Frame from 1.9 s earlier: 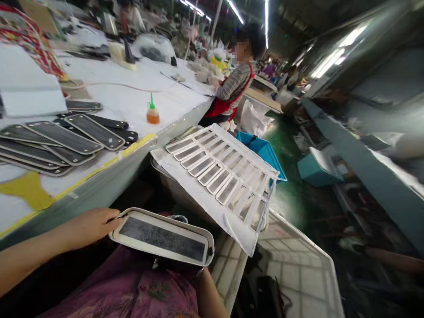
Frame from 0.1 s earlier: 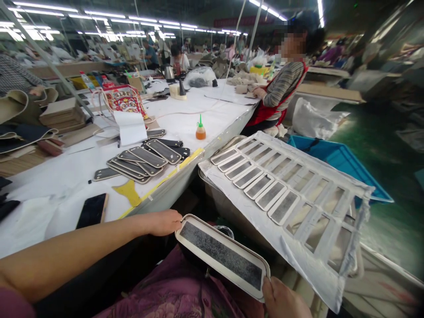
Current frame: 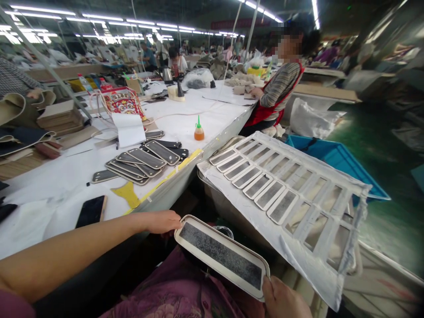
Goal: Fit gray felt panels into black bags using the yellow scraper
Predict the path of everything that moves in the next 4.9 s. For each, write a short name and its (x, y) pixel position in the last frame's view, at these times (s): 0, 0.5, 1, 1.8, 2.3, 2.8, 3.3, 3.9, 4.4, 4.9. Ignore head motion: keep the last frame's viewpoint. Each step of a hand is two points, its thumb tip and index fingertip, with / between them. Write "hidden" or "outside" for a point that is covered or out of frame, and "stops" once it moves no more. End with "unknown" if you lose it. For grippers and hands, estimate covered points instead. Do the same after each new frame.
black bag with gray felt panel: (222, 259) (220, 256) (213, 252) (209, 248) (209, 250) (208, 247) (209, 251) (214, 255) stops
left hand: (185, 224)/(175, 234) (186, 223)/(172, 228) (189, 233)/(177, 235) (232, 285)/(248, 279) (232, 294)/(246, 278) (230, 308)/(246, 275) outside/(247, 280) outside/(247, 272) (182, 225)/(187, 219) (216, 237)/(229, 238)

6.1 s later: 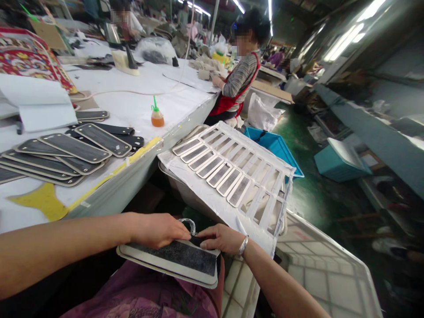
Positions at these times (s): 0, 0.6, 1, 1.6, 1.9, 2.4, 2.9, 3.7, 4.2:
black bag with gray felt panel: (171, 257) (166, 254) (160, 254) (169, 253) (171, 253) (172, 254) (174, 253) (168, 251) (171, 247)
left hand: (176, 243)/(190, 246) (148, 235)/(168, 235) (126, 231)/(148, 230) (142, 245)/(154, 235) (184, 284)/(192, 277) (195, 275)/(191, 281) (195, 266)/(193, 270) (162, 257)/(159, 259) (153, 254)/(153, 249)
right hand: (201, 247)/(194, 240) (171, 234)/(163, 234) (143, 224)/(139, 229) (189, 232)/(185, 226) (217, 285)/(212, 276) (212, 287)/(207, 281) (212, 286)/(210, 270) (175, 287)/(180, 264) (163, 268)/(170, 247)

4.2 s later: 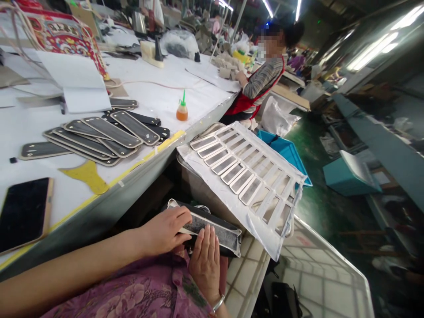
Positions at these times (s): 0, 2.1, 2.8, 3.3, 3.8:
black bag with gray felt panel: (203, 230) (193, 239) (200, 231) (204, 226) (196, 227)
yellow scraper: (88, 175) (86, 181) (263, 268) (249, 238) (244, 236)
left hand: (189, 233)/(189, 229) (93, 207)/(107, 198) (243, 224)/(243, 228) (247, 213)/(250, 239) (237, 220)/(240, 238)
right hand: (195, 247)/(200, 230) (161, 250)/(163, 228) (266, 255)/(260, 266) (248, 218)/(248, 232) (238, 215)/(241, 228)

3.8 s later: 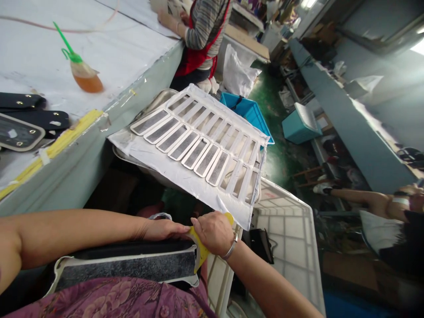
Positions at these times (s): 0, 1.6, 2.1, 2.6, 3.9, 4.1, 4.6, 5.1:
black bag with gray felt panel: (126, 269) (134, 270) (137, 280) (135, 273) (121, 276) (127, 273) (128, 268) outside
yellow scraper: (207, 237) (232, 252) (239, 314) (229, 315) outside outside (242, 282) (174, 304)
left hand: (191, 227)/(196, 250) (192, 242)/(199, 241) (198, 269)/(198, 243) (192, 280)/(203, 237) (177, 288)/(196, 235) (179, 296)/(189, 238) (187, 289)/(194, 243) outside/(82, 268)
right hand: (193, 220)/(200, 231) (232, 230)/(223, 252) (228, 278)/(217, 282) (215, 299)/(218, 286) (203, 282)/(206, 279) (238, 293)/(236, 275) (226, 241)/(219, 231) (186, 256)/(190, 246)

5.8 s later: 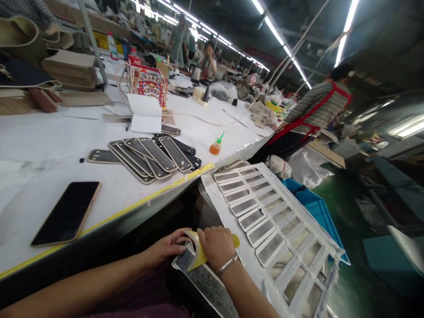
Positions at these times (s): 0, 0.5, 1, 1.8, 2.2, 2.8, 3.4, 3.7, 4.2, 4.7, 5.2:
black bag with gray felt panel: (207, 284) (200, 275) (201, 274) (205, 279) (211, 290) (212, 296) (212, 283) (210, 290) (207, 302) (206, 306) (215, 299)
yellow scraper: (205, 246) (196, 231) (196, 234) (206, 259) (208, 266) (215, 246) (205, 235) (187, 225) outside (137, 303) (148, 294)
left hand: (186, 250)/(195, 233) (175, 231)/(185, 244) (182, 240)/(191, 245) (190, 246)/(194, 236) (192, 241)/(200, 243) (188, 244)/(199, 243) (190, 243)/(195, 249) unknown
right hand: (200, 230)/(206, 239) (182, 226)/(191, 228) (181, 234)/(189, 232) (194, 239)/(197, 245) (199, 243)/(203, 254) (227, 222)/(208, 237) (211, 214)/(193, 230) (201, 210)/(185, 225) outside (156, 289)/(148, 292) (167, 281)/(156, 281)

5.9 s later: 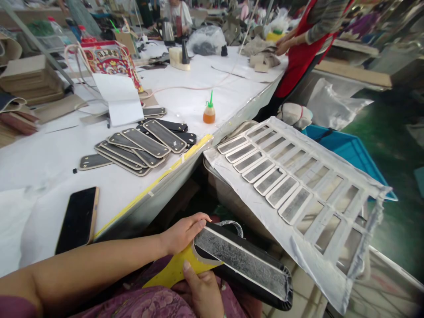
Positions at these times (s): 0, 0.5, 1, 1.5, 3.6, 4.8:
black bag with gray felt panel: (242, 263) (236, 271) (244, 276) (235, 282) (229, 277) (227, 258)
yellow scraper: (180, 268) (172, 279) (186, 277) outside (182, 230) (329, 282)
left hand: (206, 222)/(212, 225) (214, 241)/(211, 233) (228, 245)/(215, 236) (183, 231)/(195, 224) (179, 244)/(193, 224) outside/(287, 278)
right hand: (186, 261)/(177, 265) (181, 266)/(178, 268) (193, 266)/(191, 274) outside/(354, 301) (165, 227)/(165, 228) (316, 266)/(304, 274)

